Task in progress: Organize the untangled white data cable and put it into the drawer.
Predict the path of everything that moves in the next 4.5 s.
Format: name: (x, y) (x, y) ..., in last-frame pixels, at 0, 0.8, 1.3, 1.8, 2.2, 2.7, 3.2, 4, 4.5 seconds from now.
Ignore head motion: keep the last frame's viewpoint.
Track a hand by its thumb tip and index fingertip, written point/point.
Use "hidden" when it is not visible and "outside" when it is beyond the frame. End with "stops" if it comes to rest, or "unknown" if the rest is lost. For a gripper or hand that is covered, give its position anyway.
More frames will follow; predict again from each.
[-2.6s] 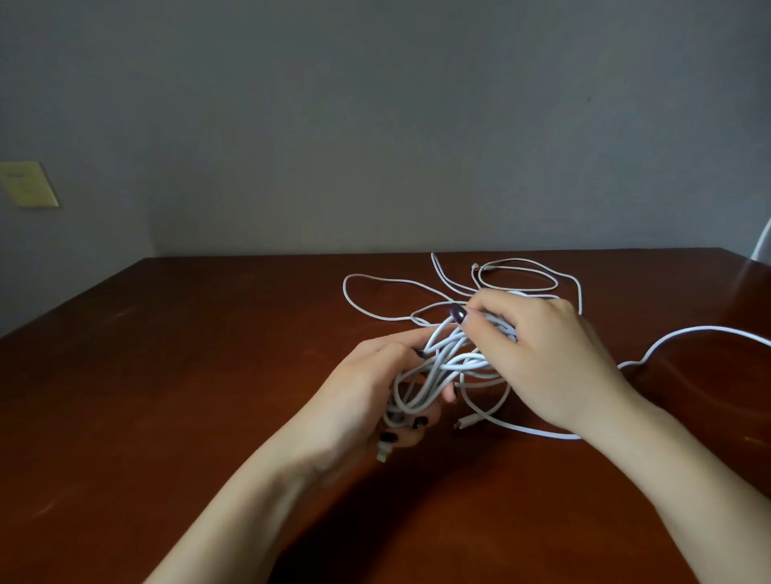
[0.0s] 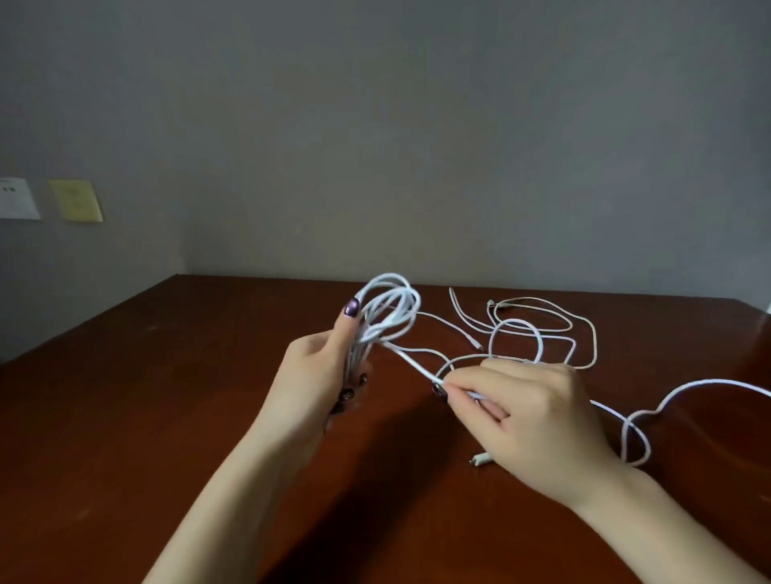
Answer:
coiled white USB cable: (373, 328) (510, 452) (417, 315) (413, 326) (343, 297) (347, 274) (344, 336) (511, 405) (341, 276)
left hand: (358, 300)/(378, 355) (465, 355)/(467, 459) (416, 354)/(408, 316) (390, 342)/(410, 334) (330, 315)/(344, 303) (322, 299)/(338, 284) (306, 346)/(328, 336) (512, 420)/(530, 427) (354, 301)/(359, 289)
right hand: (450, 371)/(448, 390) (462, 376)/(488, 365) (457, 366)/(439, 373) (463, 366)/(471, 387) (461, 378)/(427, 356) (494, 268)/(459, 227) (575, 240)/(554, 252) (577, 258)/(569, 267) (500, 333)/(512, 359)

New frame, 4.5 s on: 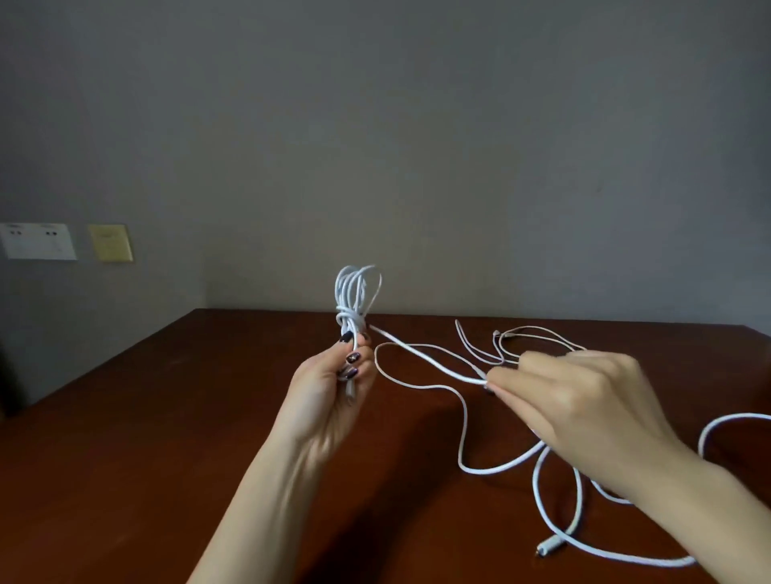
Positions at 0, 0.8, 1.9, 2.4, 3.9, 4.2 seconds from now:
coiled white USB cable: (353, 318) (394, 327) (501, 438) (378, 339) (449, 386) (517, 445)
left hand: (365, 339)/(369, 328) (403, 355)/(417, 324) (476, 443)/(488, 428) (357, 360)/(372, 343) (401, 400)/(457, 367) (469, 431)/(523, 413)
right hand: (496, 369)/(509, 393) (408, 394)/(394, 350) (482, 395)/(493, 384) (453, 382)/(442, 397) (454, 392)/(476, 403) (485, 394)/(501, 397)

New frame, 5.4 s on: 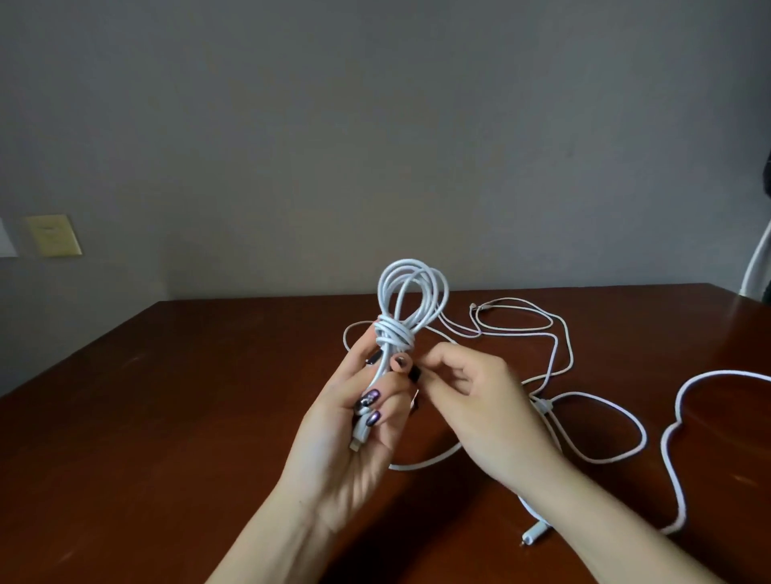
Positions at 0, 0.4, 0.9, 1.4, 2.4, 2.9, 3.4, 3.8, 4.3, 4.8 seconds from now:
coiled white USB cable: (396, 332) (422, 338) (406, 387) (385, 366) (424, 404) (397, 437) (425, 391) (429, 411) (422, 380) (428, 392)
left hand: (359, 369)/(364, 321) (424, 373)/(439, 338) (426, 392)/(441, 392) (392, 368)/(406, 386) (445, 417)/(465, 409) (421, 444)/(455, 393) (429, 414)/(461, 412) (458, 418)/(456, 400) (415, 372)/(389, 333) (415, 371)/(411, 318)
right hand: (404, 368)/(402, 386) (414, 358)/(424, 386) (417, 405)/(451, 413) (417, 398)/(421, 407) (422, 363)/(432, 372) (391, 417)/(402, 430) (414, 379)/(429, 390) (414, 367)/(433, 390) (427, 355)/(415, 351) (434, 351)/(420, 336)

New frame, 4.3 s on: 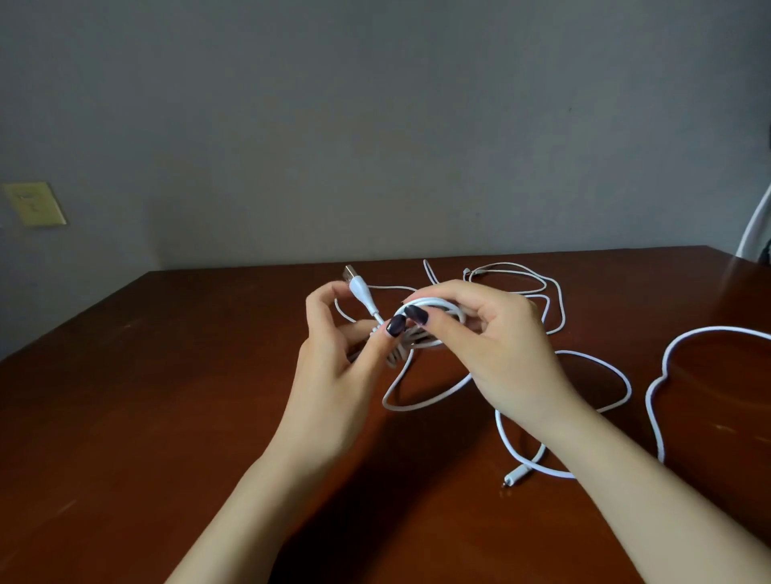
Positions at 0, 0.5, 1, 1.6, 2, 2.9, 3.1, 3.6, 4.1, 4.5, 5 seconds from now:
coiled white USB cable: (407, 334) (413, 346) (415, 347) (419, 349) (405, 345) (397, 340) (395, 337) (410, 337) (406, 341) (405, 340) (395, 334)
left hand: (399, 325)/(374, 287) (400, 324)/(397, 274) (404, 329)/(399, 304) (395, 334)/(436, 313) (375, 333)/(410, 339) (371, 325)/(400, 346) (366, 322)/(396, 308) (385, 325)/(398, 324) (376, 328)/(399, 326) (375, 323)/(405, 323) (365, 315)/(392, 314)
right hand: (413, 310)/(400, 306) (419, 304)/(404, 289) (420, 309)/(415, 286) (411, 309)/(425, 309) (411, 319)/(414, 310) (410, 317)/(401, 312) (414, 318)/(402, 306) (414, 322)/(405, 311) (409, 324)/(404, 314) (424, 326)/(414, 316) (412, 310)/(402, 306)

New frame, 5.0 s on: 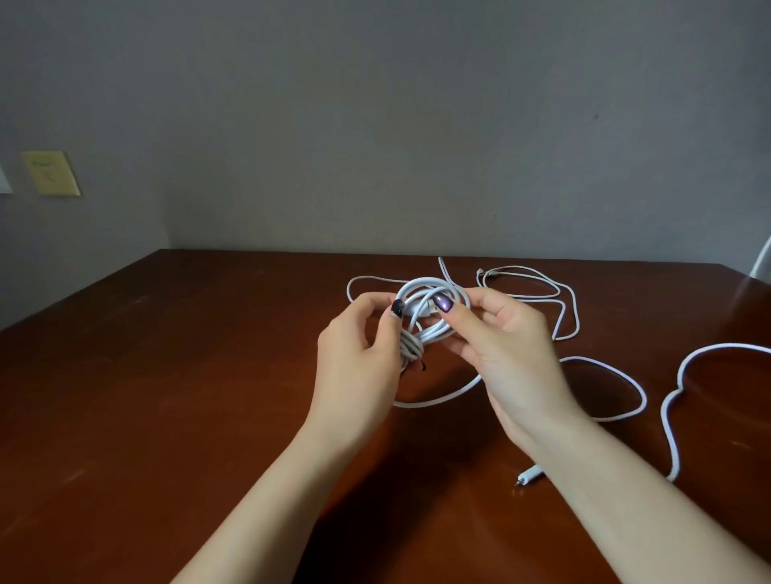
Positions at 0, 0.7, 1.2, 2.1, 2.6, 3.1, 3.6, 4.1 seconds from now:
coiled white USB cable: (419, 326) (412, 337) (416, 343) (430, 342) (450, 324) (414, 332) (412, 329) (427, 325)
left hand: (390, 305)/(419, 306) (404, 300)/(438, 309) (393, 318)/(401, 307) (426, 365)/(434, 313) (416, 304)/(428, 303) (362, 288)/(383, 321) (390, 317)/(404, 315) (416, 303)/(418, 316)
right hand: (437, 303)/(428, 299) (452, 304)/(430, 285) (448, 311)/(421, 301) (439, 305)/(425, 297) (464, 281)/(463, 284) (431, 324)/(444, 303) (432, 330)/(444, 299) (446, 308)/(431, 308)

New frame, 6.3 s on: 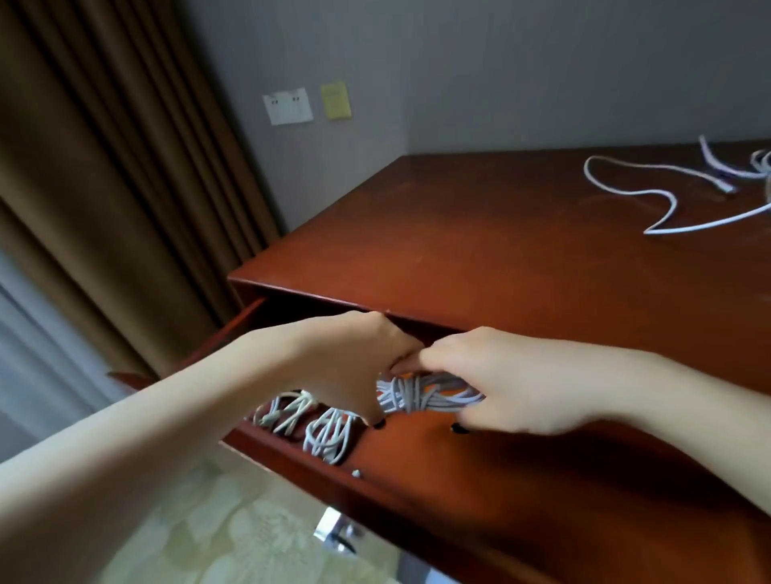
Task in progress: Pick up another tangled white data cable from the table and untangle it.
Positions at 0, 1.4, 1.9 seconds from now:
coiled white USB cable: (419, 393) (374, 413) hidden
left hand: (391, 411)/(416, 368) (418, 335)/(409, 307) (648, 208)/(651, 191)
right hand: (444, 415)/(393, 375) (418, 323)/(397, 307) (663, 205)/(629, 198)

